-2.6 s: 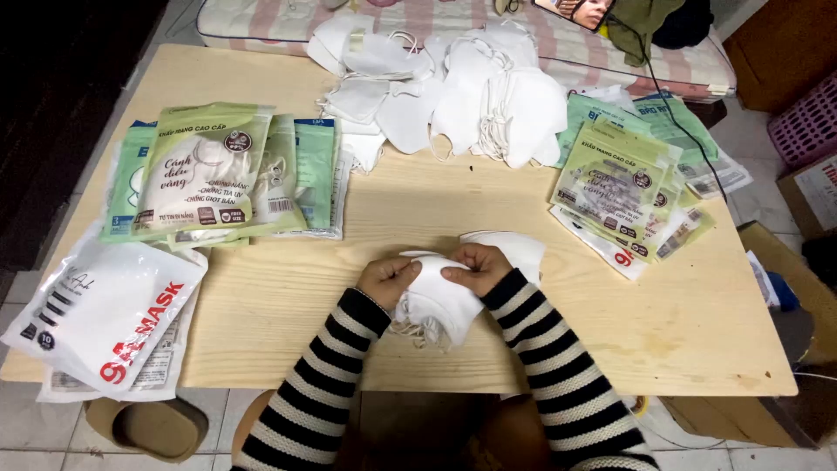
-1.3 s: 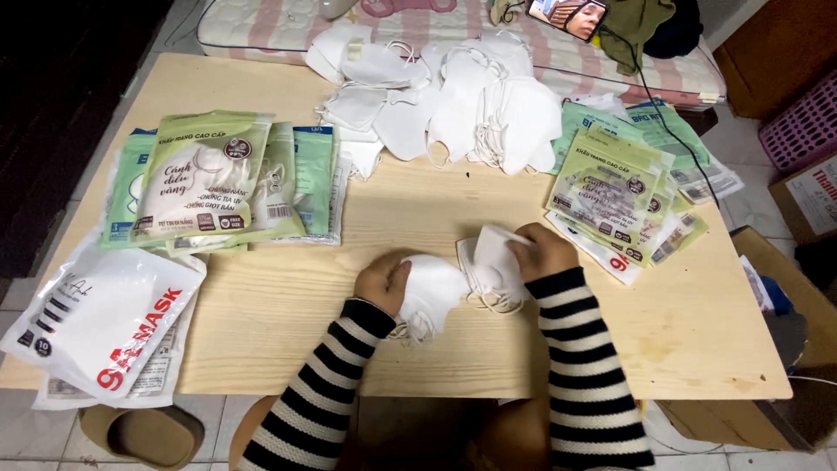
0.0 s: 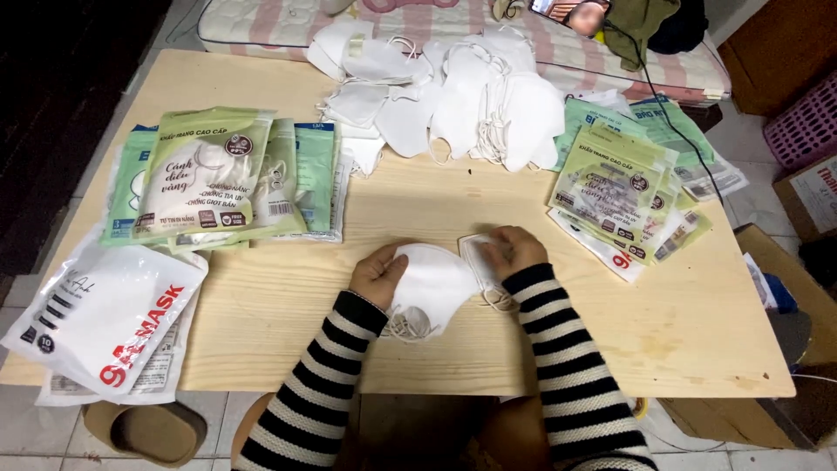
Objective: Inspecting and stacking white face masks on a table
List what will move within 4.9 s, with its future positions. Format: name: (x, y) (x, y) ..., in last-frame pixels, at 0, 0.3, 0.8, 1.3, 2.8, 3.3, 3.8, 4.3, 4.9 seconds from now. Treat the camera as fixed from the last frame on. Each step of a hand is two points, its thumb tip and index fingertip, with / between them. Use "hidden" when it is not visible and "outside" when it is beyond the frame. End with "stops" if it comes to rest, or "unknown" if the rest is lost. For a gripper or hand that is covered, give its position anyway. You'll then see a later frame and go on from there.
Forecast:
right hand: (486, 244)/(493, 232) (486, 262)/(503, 227) (486, 260)/(503, 233) (522, 237)/(527, 231) (491, 257)/(499, 234) (503, 239)/(504, 232) (442, 264)/(446, 259) (486, 250)/(498, 231) (503, 251)/(505, 239)

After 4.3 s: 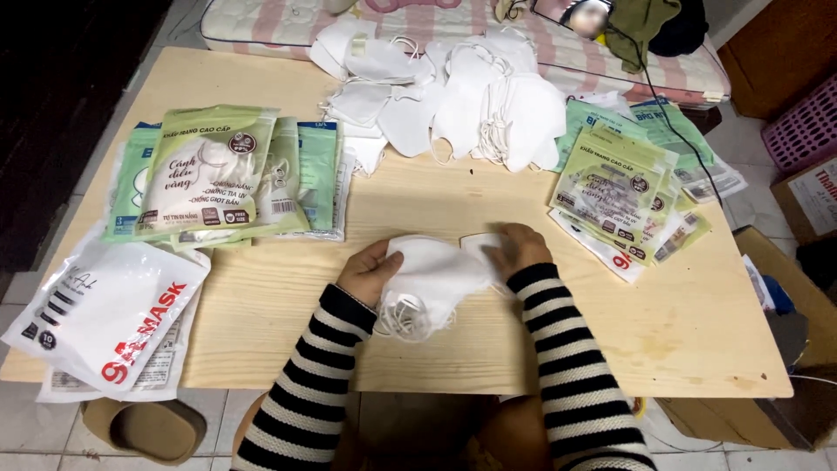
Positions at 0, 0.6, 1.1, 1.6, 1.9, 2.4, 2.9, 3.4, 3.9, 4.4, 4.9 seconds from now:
stack of white face masks: (426, 283) (423, 289) (414, 286) (428, 288) (429, 288) (429, 288) (425, 287) (425, 289) (425, 289) (428, 294) (411, 271)
left hand: (406, 253)/(407, 236) (407, 259)/(408, 244) (403, 254)/(405, 245) (402, 247)/(410, 241) (409, 251)/(416, 246) (405, 255)/(410, 251) (413, 256)/(418, 247) (414, 259)/(416, 248) (409, 258)/(411, 250) (415, 260)/(421, 256) (383, 249)/(385, 230)
right hand: (486, 249)/(498, 230) (503, 250)/(505, 239) (493, 246)/(503, 234) (452, 266)/(458, 253) (450, 264)/(457, 252) (451, 263)/(457, 251) (451, 262)/(456, 257) (442, 266)/(449, 249) (453, 259)/(451, 259) (446, 267)/(450, 263) (494, 263)/(505, 232)

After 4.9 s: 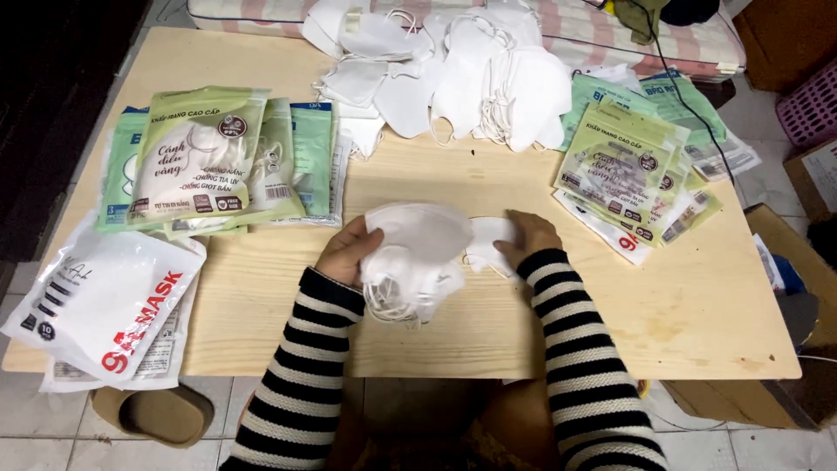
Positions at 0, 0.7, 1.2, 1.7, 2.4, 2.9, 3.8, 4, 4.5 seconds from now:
stack of white face masks: (412, 255) (420, 271) (417, 265) (369, 232) (432, 274) (435, 268) (429, 273) (431, 272) (436, 276)
small stack of folded white masks: (489, 243) (498, 238) (450, 262) (414, 281) (501, 237) (488, 236) stops
left hand: (383, 233)/(385, 213) (403, 239)/(407, 236) (395, 233)/(397, 235) (333, 213)/(340, 207) (414, 246)/(410, 243) (407, 232)/(414, 230) (419, 240)/(429, 248) (415, 236)/(424, 241) (422, 240)/(435, 246)
right hand: (498, 245)/(509, 213) (516, 223)/(524, 213) (474, 231)/(474, 223) (416, 280)/(431, 248) (535, 212)/(539, 207) (469, 241)/(474, 224) (449, 246)/(444, 238) (468, 232)/(470, 228) (452, 246)/(457, 239)

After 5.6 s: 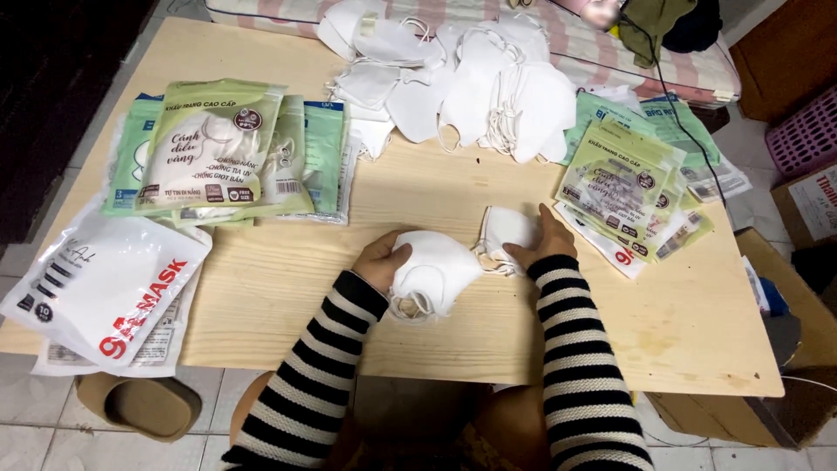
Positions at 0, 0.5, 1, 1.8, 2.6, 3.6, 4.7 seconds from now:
stack of white face masks: (432, 272) (428, 274) (432, 272) (429, 268) (432, 280) (415, 278) (435, 278)
small stack of folded white masks: (505, 237) (505, 237) (505, 237) (505, 237) (500, 222) (455, 270) hidden
left hand: (410, 240)/(415, 225) (414, 245)/(411, 233) (405, 238)/(405, 228) (406, 238)/(409, 229) (414, 261)/(431, 254) (397, 214)/(417, 240) (415, 237)/(428, 240)
right hand: (506, 246)/(542, 206) (519, 225)/(530, 216) (454, 248)/(459, 240) (500, 229)/(502, 219) (519, 225)/(529, 211) (474, 247)/(477, 230) (454, 254)/(462, 248)

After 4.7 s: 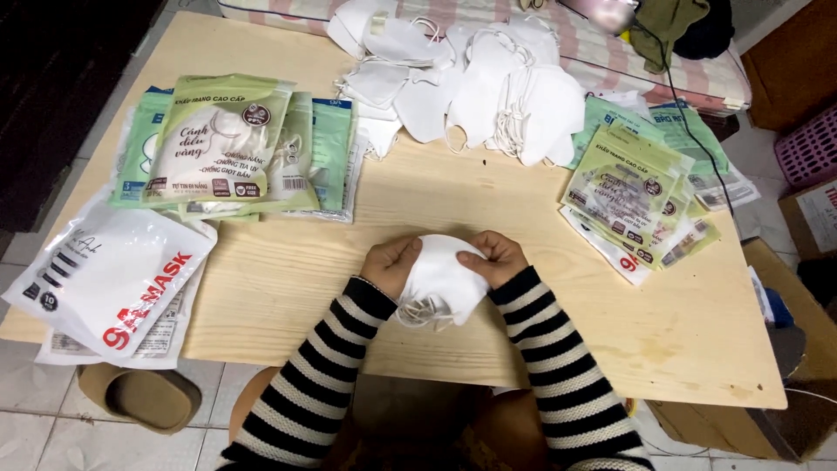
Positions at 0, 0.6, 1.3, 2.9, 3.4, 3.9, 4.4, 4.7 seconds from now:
stack of white face masks: (439, 279) (345, 229) (424, 259) (569, 303) (476, 273) (448, 279) (443, 281) (431, 270)
small stack of folded white masks: hidden (417, 275) (523, 229) (591, 248) (591, 248) (591, 248) (591, 248) (559, 238)
left hand: (420, 238)/(433, 241) (340, 204)/(344, 200) (398, 226)/(407, 222) (564, 282)/(568, 276) (454, 239)/(454, 234) (430, 246)/(437, 243) (424, 246)/(429, 241) (414, 243)/(417, 241)
right hand: (459, 255)/(467, 249) (422, 276)/(442, 234) (535, 235)/(556, 212) unknown

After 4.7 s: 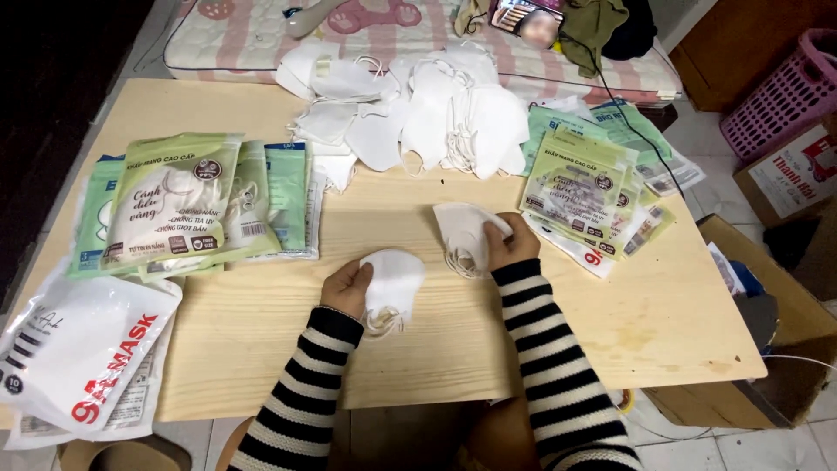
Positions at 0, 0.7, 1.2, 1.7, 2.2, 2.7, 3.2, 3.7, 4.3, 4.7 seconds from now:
stack of white face masks: (391, 288) (400, 288) (408, 294) (403, 296) (402, 296) (399, 289) (408, 291) (411, 292) (402, 297) (402, 295)
left hand: (370, 264)/(374, 261) (370, 261)/(375, 257) (384, 268)/(387, 261) (377, 269)/(378, 250) (380, 278)/(394, 264) (378, 268)/(385, 262) (380, 261)/(389, 270) (377, 254)/(390, 267) (386, 264)/(389, 264) (382, 270)/(386, 260)
right hand: (489, 226)/(492, 221) (422, 261)/(429, 259) (488, 244)/(520, 218) (486, 243)/(516, 218) (487, 247)/(514, 223) (502, 228)/(511, 219) (430, 261)/(436, 254) (436, 260)/(440, 254) (487, 248)/(520, 221) (492, 243)/(511, 219)

